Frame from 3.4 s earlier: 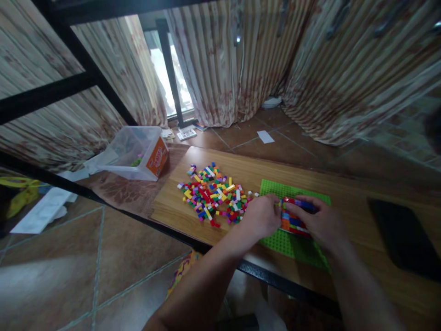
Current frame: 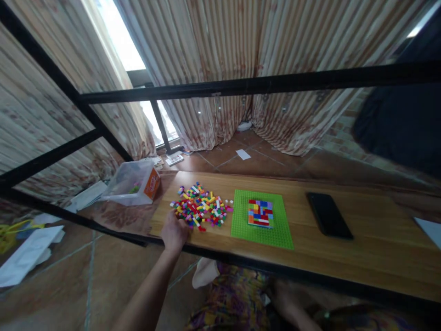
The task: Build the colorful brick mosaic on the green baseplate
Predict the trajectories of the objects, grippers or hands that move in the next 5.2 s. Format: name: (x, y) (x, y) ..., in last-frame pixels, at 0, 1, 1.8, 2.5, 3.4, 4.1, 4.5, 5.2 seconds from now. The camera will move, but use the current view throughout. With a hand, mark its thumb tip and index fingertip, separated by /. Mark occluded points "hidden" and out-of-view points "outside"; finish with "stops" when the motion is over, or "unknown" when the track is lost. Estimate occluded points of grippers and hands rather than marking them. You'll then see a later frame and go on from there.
small yellow brick: hidden hidden hidden (210, 242) hidden (215, 233) (215, 233) hidden
left hand: (179, 221)/(176, 212) (176, 213)/(177, 206) (178, 214)/(180, 207) (210, 235)/(210, 242) (203, 237)/(204, 239) (200, 232)/(205, 227) (203, 227)/(206, 227) (217, 242)/(221, 243)
right hand: (269, 291)/(264, 297) (215, 200)/(212, 201) (206, 212)/(205, 211) (212, 246)/(206, 237) (220, 236)/(217, 236) (223, 225)/(222, 225) (219, 222)/(218, 221) (218, 218)/(216, 219)

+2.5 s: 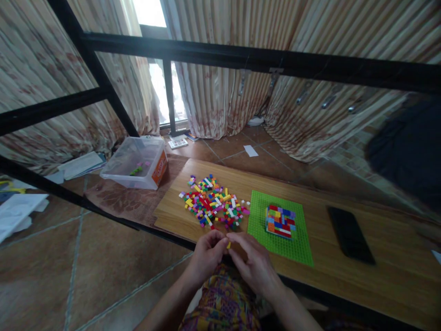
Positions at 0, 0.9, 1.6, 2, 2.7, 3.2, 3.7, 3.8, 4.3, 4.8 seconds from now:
red brick: hidden (216, 232) hidden hidden hidden hidden (236, 242) stops
small yellow brick: (229, 246) hidden (230, 230) stops
small red brick: hidden hidden hidden hidden hidden hidden (266, 221) (281, 224) (300, 220) (293, 216)
left hand: (231, 238)/(228, 245) (218, 237)/(219, 239) (213, 230)/(219, 225) (216, 224)/(219, 225) (234, 245)/(237, 247) (237, 243)/(241, 244) (237, 242)/(241, 243) stops
right hand: (232, 250)/(224, 238) (237, 239)/(232, 237) (239, 226)/(236, 225) (234, 222)/(232, 220) (233, 217)/(230, 217) (233, 216)/(230, 217) (269, 223)/(265, 223) (283, 226)/(280, 225) (304, 222)/(298, 222) (296, 217)/(293, 216)

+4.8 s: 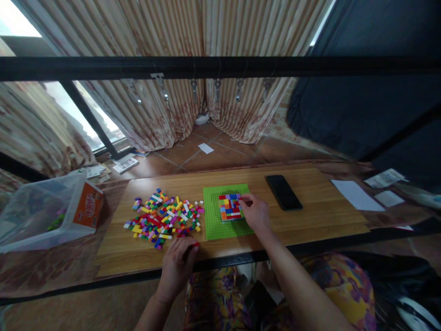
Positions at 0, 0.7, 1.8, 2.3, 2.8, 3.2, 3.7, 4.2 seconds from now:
red brick: (196, 246) (197, 245) (196, 244) (224, 215) hidden hidden hidden hidden
left hand: (196, 248)/(198, 246) (196, 247)/(198, 245) (197, 246)/(198, 244) (220, 217)/(223, 214) (238, 201)/(238, 204) (240, 202)/(239, 202) (237, 203)/(240, 199) (238, 205)/(241, 207)
right hand: (241, 200)/(240, 199) (238, 204)/(240, 197) (236, 204)/(236, 198) (257, 202)/(256, 200) (264, 210)/(258, 209) stops

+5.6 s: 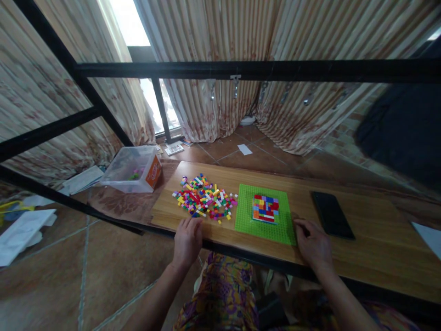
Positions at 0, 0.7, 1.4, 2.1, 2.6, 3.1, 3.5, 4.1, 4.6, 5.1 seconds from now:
small yellow brick: (220, 222) (226, 217) (233, 213) (228, 220) (218, 219) hidden hidden hidden hidden hidden
left hand: (199, 225)/(202, 224) (230, 219)/(230, 216) (234, 214)/(237, 214) (228, 221)/(234, 221) (218, 219)/(222, 216) (210, 214)/(215, 207) (170, 198)/(173, 191) (179, 196)/(179, 196) (195, 185)/(197, 185) (204, 176)/(203, 175)

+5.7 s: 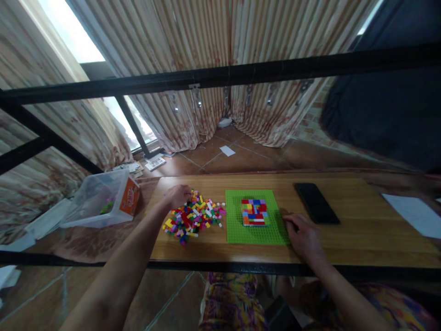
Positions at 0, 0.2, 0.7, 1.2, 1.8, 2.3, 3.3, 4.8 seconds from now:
left hand: (188, 197)/(190, 198) (185, 200)/(189, 201) (188, 208)/(191, 207) (157, 235)/(157, 227) (165, 230)/(168, 224) (180, 220)/(183, 216) (187, 217)/(191, 220) (247, 220)/(249, 214)

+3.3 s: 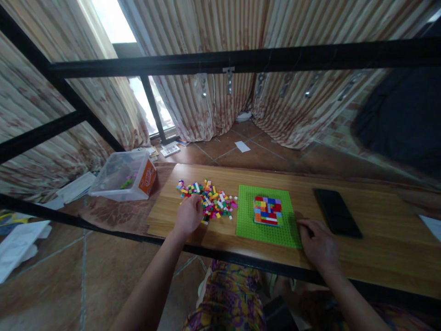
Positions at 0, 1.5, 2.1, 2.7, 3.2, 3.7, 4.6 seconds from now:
left hand: (199, 204)/(203, 207) (261, 216)/(263, 211) (260, 213)/(267, 208) (275, 204)/(274, 202) (273, 207)/(274, 201) (277, 217)/(279, 203) (278, 221)/(280, 203)

